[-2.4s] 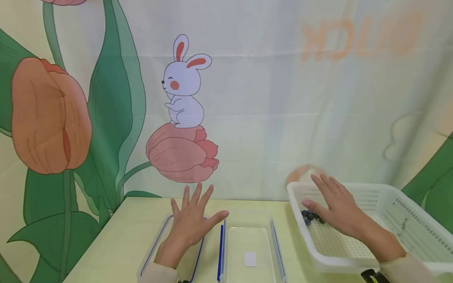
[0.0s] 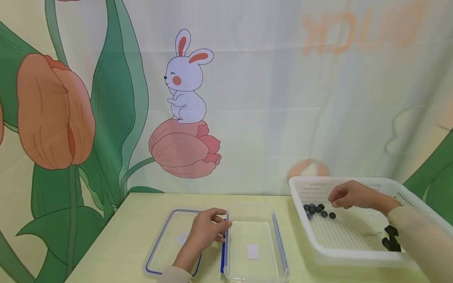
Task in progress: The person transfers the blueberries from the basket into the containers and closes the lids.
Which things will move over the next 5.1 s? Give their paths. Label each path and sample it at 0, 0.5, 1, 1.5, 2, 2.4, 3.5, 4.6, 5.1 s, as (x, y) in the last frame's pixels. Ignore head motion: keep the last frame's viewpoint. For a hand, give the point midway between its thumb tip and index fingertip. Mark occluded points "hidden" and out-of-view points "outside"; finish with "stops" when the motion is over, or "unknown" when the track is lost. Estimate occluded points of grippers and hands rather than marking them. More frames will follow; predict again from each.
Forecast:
blueberry: (332, 215) (332, 215) (331, 213) (326, 186) (322, 176) (309, 188) (273, 213) (248, 261) (247, 269)
right hand: (322, 199) (324, 208) (323, 205) (319, 181) (315, 174) (305, 184) (270, 208) (245, 251) (244, 254)

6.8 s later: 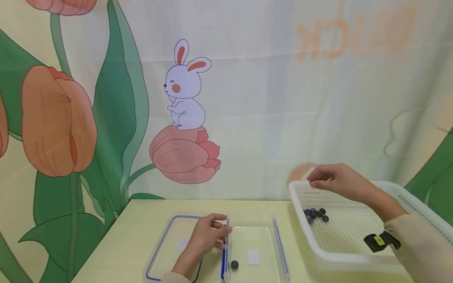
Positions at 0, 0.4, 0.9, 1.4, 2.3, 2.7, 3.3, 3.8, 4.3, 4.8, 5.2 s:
blueberry: (326, 219) (326, 219) (326, 219) (324, 218) (313, 193) (309, 181) (300, 191) (285, 206) (267, 224) (250, 249) (241, 269)
right hand: (302, 181) (309, 190) (316, 204) (317, 211) (305, 189) (303, 180) (294, 187) (280, 202) (264, 219) (249, 241) (240, 259)

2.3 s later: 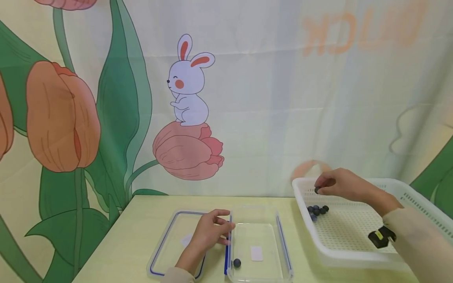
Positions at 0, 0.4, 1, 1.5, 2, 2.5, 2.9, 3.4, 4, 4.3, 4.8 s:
blueberry: (317, 190) (314, 178) (304, 188) (289, 203) (270, 221) (254, 246) (244, 265) (242, 272) stops
right hand: (309, 186) (307, 177) (298, 184) (284, 200) (267, 217) (252, 238) (243, 255) (241, 261) (249, 244) (260, 225) (282, 196)

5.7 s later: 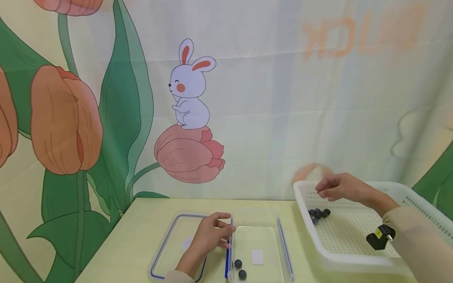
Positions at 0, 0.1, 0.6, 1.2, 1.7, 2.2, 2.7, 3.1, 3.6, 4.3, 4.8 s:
blueberry: (327, 212) (327, 212) (327, 212) (330, 216) (331, 208) (325, 190) (318, 186) (311, 191) (303, 204) (278, 230) (262, 256)
right hand: (311, 188) (311, 191) (317, 200) (322, 210) (322, 202) (316, 187) (310, 183) (305, 188) (297, 199) (273, 223) (258, 248)

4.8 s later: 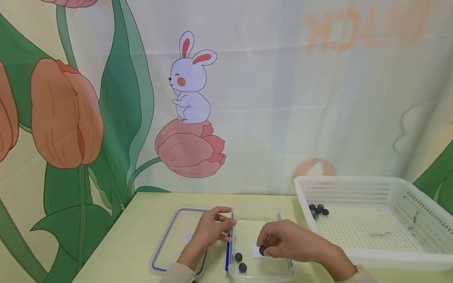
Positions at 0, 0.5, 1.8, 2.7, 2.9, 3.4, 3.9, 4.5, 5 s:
blueberry: (263, 250) (256, 262) stops
blueberry: (326, 212) (326, 212) (326, 212) (326, 212) (326, 212) (325, 211) (326, 209) (318, 185) (310, 184)
right hand: (258, 242) (257, 244) (311, 180) (317, 200) (317, 203) (319, 206) (318, 203) (309, 183) (304, 182)

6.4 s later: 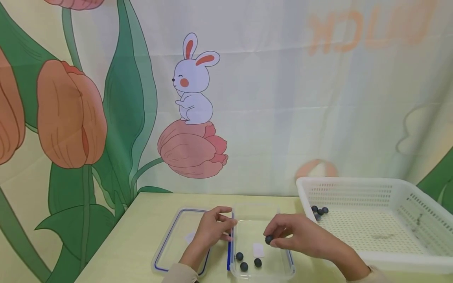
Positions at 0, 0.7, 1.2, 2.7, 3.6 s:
blueberry: (269, 239) (257, 265) (240, 270) hidden hidden
right hand: (265, 233) (253, 255) (255, 254) (305, 183) (311, 191)

